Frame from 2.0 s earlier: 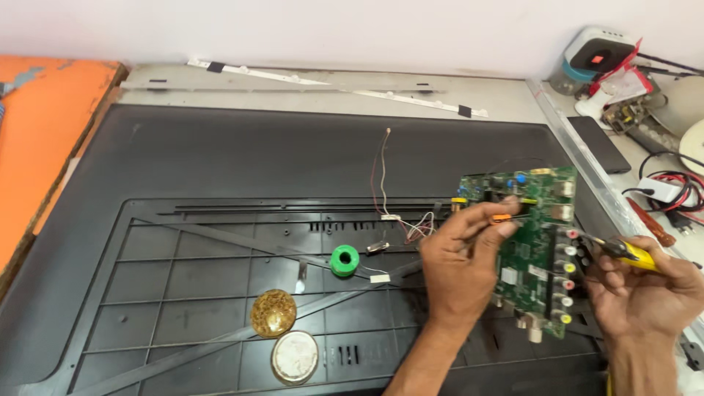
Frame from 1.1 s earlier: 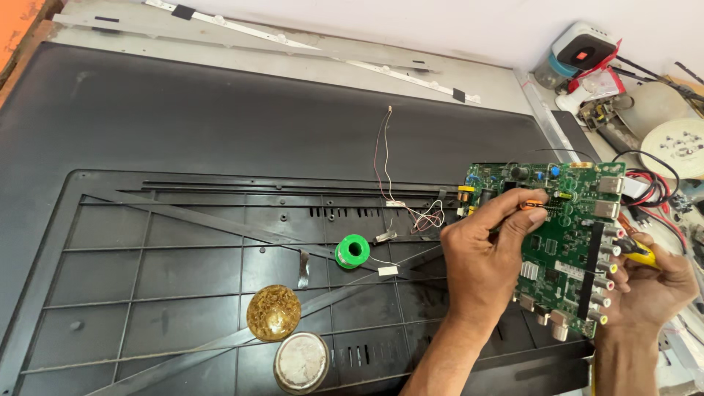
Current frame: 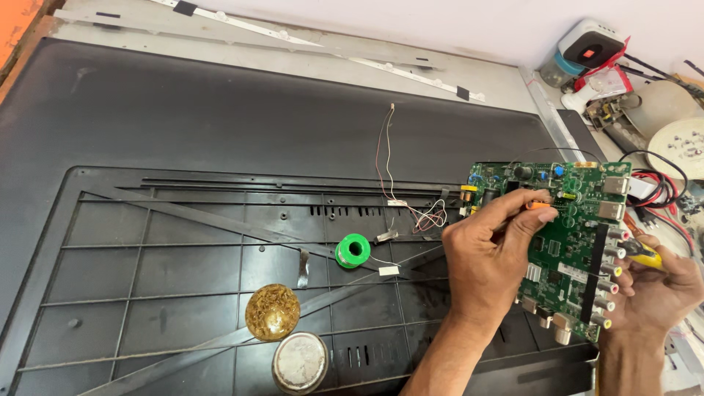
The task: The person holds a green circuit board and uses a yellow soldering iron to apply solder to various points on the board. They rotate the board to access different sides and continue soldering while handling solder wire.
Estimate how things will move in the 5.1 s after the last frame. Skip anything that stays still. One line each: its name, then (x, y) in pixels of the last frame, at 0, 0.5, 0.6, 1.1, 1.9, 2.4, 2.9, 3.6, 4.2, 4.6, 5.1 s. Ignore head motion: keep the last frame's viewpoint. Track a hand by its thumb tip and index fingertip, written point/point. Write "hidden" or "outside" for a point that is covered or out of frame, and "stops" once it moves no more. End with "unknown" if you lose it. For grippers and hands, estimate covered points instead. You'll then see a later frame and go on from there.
green circuit board: (552, 246) (547, 248) (547, 248) (544, 246) (540, 257) (498, 252) (497, 255) (495, 257) (487, 257) (516, 265) (547, 245)
yellow soldering iron: (638, 252) (628, 255) (628, 254) (624, 252) (579, 262) (576, 264) (574, 265) (573, 265) (568, 266) (567, 263) (602, 256)
small orange capacitor: (538, 205) (533, 208) (530, 208) (526, 206) (506, 212) (473, 212) (472, 218) (470, 219) (461, 223) (493, 222) (531, 213)
left hand: (549, 208)/(545, 192) (543, 211)/(538, 194) (542, 211)/(538, 193) (536, 209)/(534, 191) (513, 218)/(511, 203) (477, 218)/(473, 205) (477, 224)/(469, 212) (475, 226)/(468, 212) (469, 227)/(461, 216) (499, 227)/(489, 208) (538, 222)/(536, 198)
right hand: (671, 258)/(643, 249) (659, 256)/(633, 251) (659, 257)/(634, 252) (659, 260)/(633, 251) (622, 267)/(591, 261) (613, 273)/(591, 263) (611, 272)/(588, 263) (610, 274)/(587, 263) (605, 274)/(583, 265) (608, 269)/(578, 261) (632, 269)/(611, 262)

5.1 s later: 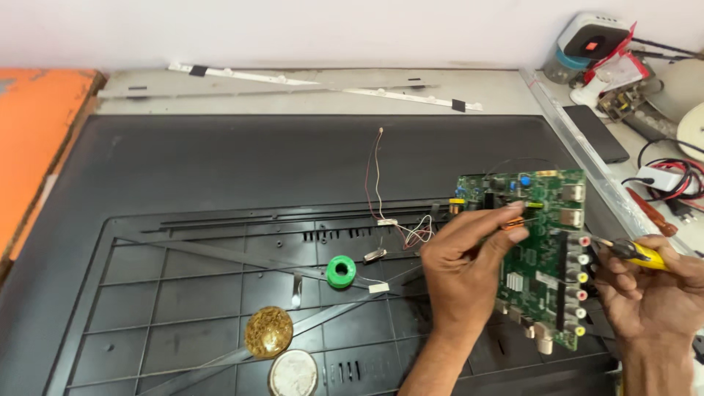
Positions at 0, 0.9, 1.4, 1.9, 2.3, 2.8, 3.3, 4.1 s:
green circuit board: (532, 253) (516, 254) (516, 250) (514, 247) (510, 248) (511, 250) stops
yellow soldering iron: (635, 253) (664, 253) (675, 250) (678, 247) (677, 246) (672, 247) (678, 248) (665, 252)
small orange capacitor: (514, 222) (508, 217) (513, 217) (507, 211) (501, 210) stops
left hand: (522, 230)/(516, 208) (514, 222)/(511, 202) (517, 225)/(516, 213) (514, 220)/(511, 202) (506, 220)/(504, 199) (505, 220)/(497, 198) stops
right hand: (672, 265)/(646, 260) (697, 257)/(672, 255) (702, 249)/(673, 249) outside/(679, 244) outside/(678, 244) (701, 248)/(673, 245) outside/(676, 247) (694, 255)/(669, 253)

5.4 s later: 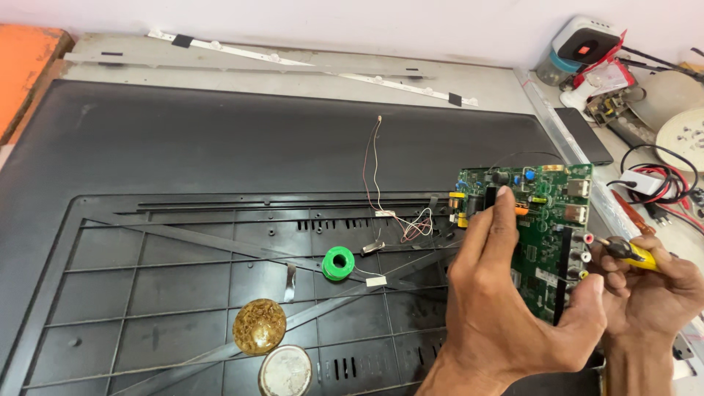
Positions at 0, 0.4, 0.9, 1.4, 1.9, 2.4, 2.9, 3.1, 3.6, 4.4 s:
green circuit board: (536, 244) (548, 255) (559, 258) (551, 256) (555, 258) (563, 261) (558, 260) (556, 261) (551, 261) (560, 261)
yellow soldering iron: (631, 253) (593, 263) (571, 267) (573, 269) (573, 272) (570, 274) stops
small orange capacitor: (520, 210) (522, 218) (534, 219) (528, 220) (532, 222) (541, 225) (535, 226) (534, 225) (528, 226) (536, 228)
left hand: (581, 287)/(500, 196) (580, 293)/(507, 197) (585, 272)/(499, 197) (589, 270)/(485, 200) (596, 272)/(486, 203) (608, 274)/(494, 204) (598, 274)/(491, 204) (597, 275)/(490, 205) (589, 273)/(484, 205) (593, 279)/(495, 207)
right hand: (666, 265)/(635, 259) (639, 268)/(604, 263) (612, 277)/(583, 265) (614, 281)/(584, 267) (614, 284)/(585, 269) (611, 285)/(582, 270) (605, 283)/(578, 270) (608, 286)/(582, 271) (605, 283)/(579, 270) (603, 283)/(577, 269)

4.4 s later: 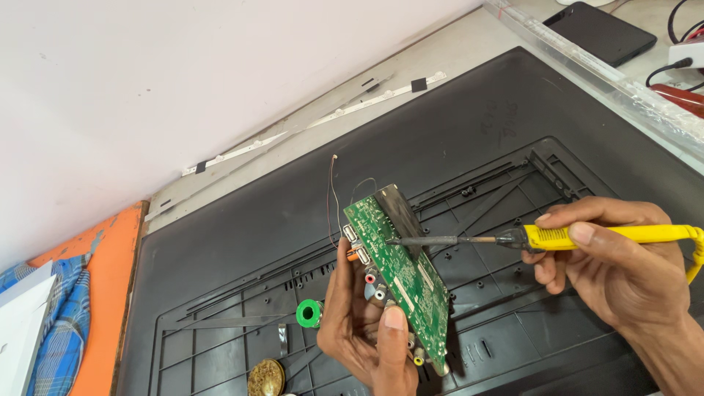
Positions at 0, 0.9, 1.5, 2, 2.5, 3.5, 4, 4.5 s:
left hand: (391, 297)/(338, 240) (394, 297)/(338, 245) (392, 297)/(338, 246) (391, 298)/(338, 249) (393, 299)/(336, 244) (403, 299)/(346, 255) stops

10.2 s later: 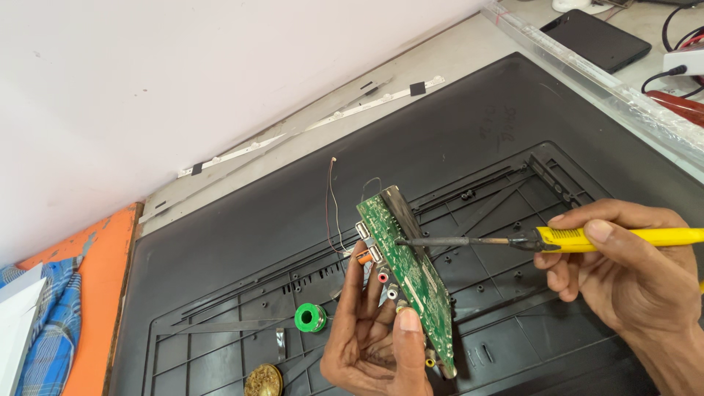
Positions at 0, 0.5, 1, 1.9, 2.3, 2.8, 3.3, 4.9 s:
green circuit board: (409, 274) (409, 273) (407, 273) (408, 273) (406, 274) (406, 273) (407, 272) (338, 307)
yellow soldering iron: (542, 240) (543, 240) (542, 239) (542, 241) (542, 242) (543, 240) (545, 239) (576, 207)
small orange capacitor: (365, 257) (364, 256) (363, 256) (365, 256) (362, 255) (364, 254) hidden (321, 270)
left hand: (403, 302)/(349, 253) (404, 302)/(349, 251) (403, 303)/(348, 253) (405, 302)/(350, 252) (406, 302)/(347, 247) (403, 302)/(354, 252) (411, 302)/(364, 250) (368, 351)/(307, 268)
right hand: (599, 227)/(561, 224) (602, 228)/(560, 224) (601, 227)/(560, 224) (600, 226)/(559, 223) (599, 228)/(560, 224) (598, 226)/(558, 223) (601, 225)/(560, 222) (620, 203)/(593, 216)

